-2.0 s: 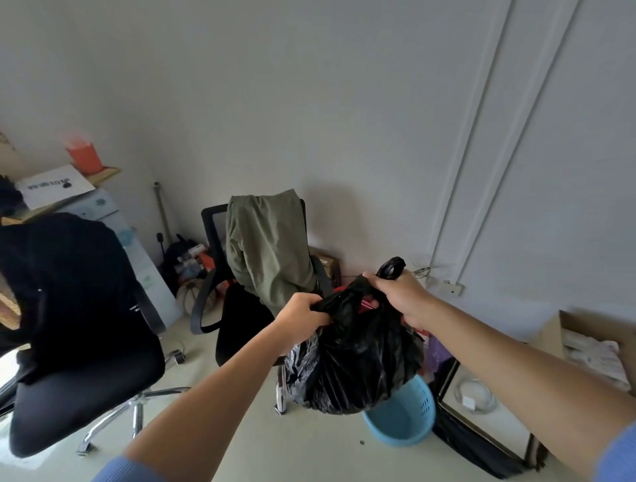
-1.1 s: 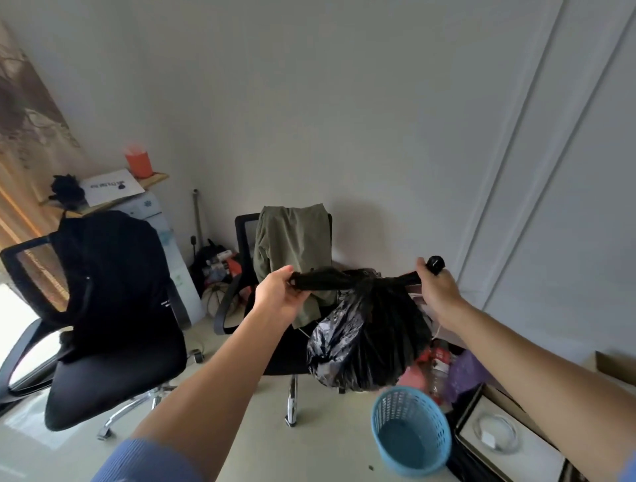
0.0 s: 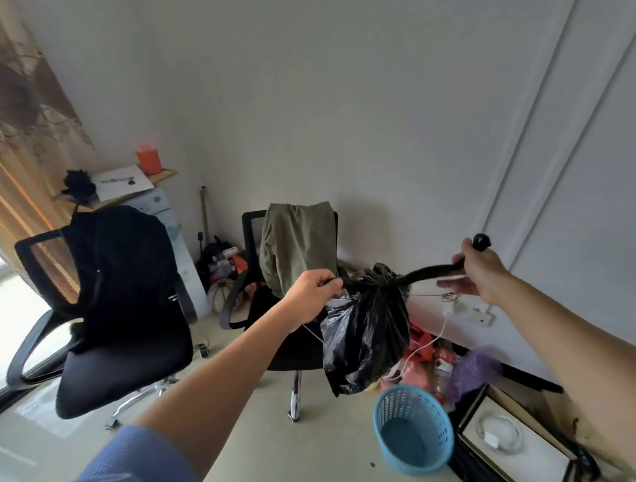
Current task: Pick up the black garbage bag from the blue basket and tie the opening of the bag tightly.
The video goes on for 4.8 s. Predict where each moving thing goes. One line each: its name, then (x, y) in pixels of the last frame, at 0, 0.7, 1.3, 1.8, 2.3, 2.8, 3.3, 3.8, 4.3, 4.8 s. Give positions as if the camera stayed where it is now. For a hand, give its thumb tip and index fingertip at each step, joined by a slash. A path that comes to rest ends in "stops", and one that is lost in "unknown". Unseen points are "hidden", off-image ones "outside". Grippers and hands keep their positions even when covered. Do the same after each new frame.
black garbage bag: (366, 331) (367, 322) (385, 379) (391, 370) (379, 349) (370, 354) (370, 339) (391, 344) (385, 339) (387, 339)
left hand: (340, 281)/(337, 296) (336, 264)/(332, 275) (364, 232)/(364, 227) (351, 280)/(348, 280) (385, 304)/(377, 309) (395, 299)/(381, 306) (370, 283)/(358, 293) (372, 305)/(368, 303) (387, 254)/(384, 249) (372, 257)/(371, 259)
right hand: (466, 239)/(454, 259) (411, 237)/(403, 239) (362, 298)/(401, 311) (402, 295)/(400, 304) (414, 264)/(410, 274) (426, 278)/(424, 277) (396, 273)/(401, 268) (400, 261)/(399, 259) (398, 276)/(400, 273) (403, 255)/(386, 261)

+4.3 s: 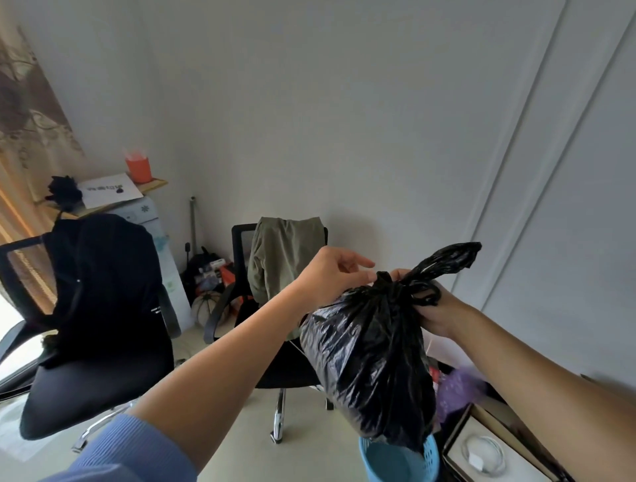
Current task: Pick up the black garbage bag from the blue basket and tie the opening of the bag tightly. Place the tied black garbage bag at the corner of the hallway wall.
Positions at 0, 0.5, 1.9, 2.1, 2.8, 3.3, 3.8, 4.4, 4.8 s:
black garbage bag: (373, 358) (374, 358) outside outside hidden hidden hidden hidden hidden
left hand: (376, 274)/(374, 268) (362, 276)/(361, 278) (412, 410)/(413, 409) (514, 457)/(508, 450) outside unknown
right hand: (387, 295)/(389, 292) (391, 275)/(375, 280) outside outside unknown

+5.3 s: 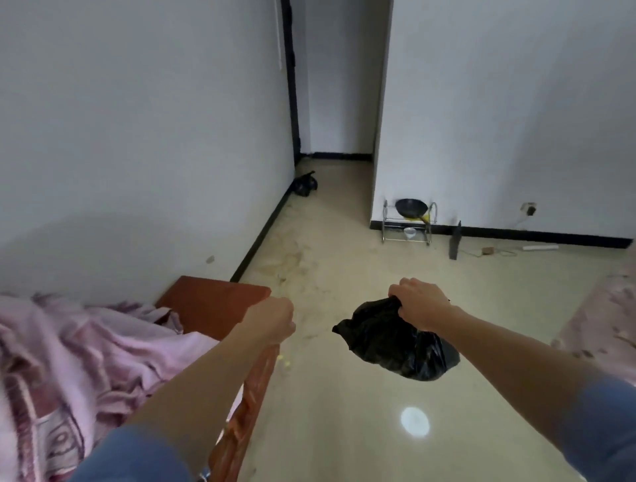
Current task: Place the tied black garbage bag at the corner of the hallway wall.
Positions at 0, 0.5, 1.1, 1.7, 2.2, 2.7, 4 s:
black garbage bag: (397, 341) (341, 222) (335, 169) (326, 143) (327, 137) (316, 136) (298, 182)
left hand: (289, 320)/(285, 321) (282, 207)/(279, 209) (297, 160)/(295, 162) (299, 135)/(297, 137) (305, 130)/(304, 132) (297, 134)/(296, 136) (295, 180)/(295, 182)
right hand: (400, 300)/(390, 295) (349, 202)/(345, 200) (336, 156)/(334, 156) (328, 135)/(327, 135) (328, 131)/(327, 132) (316, 132)/(315, 133) (300, 182)/(301, 182)

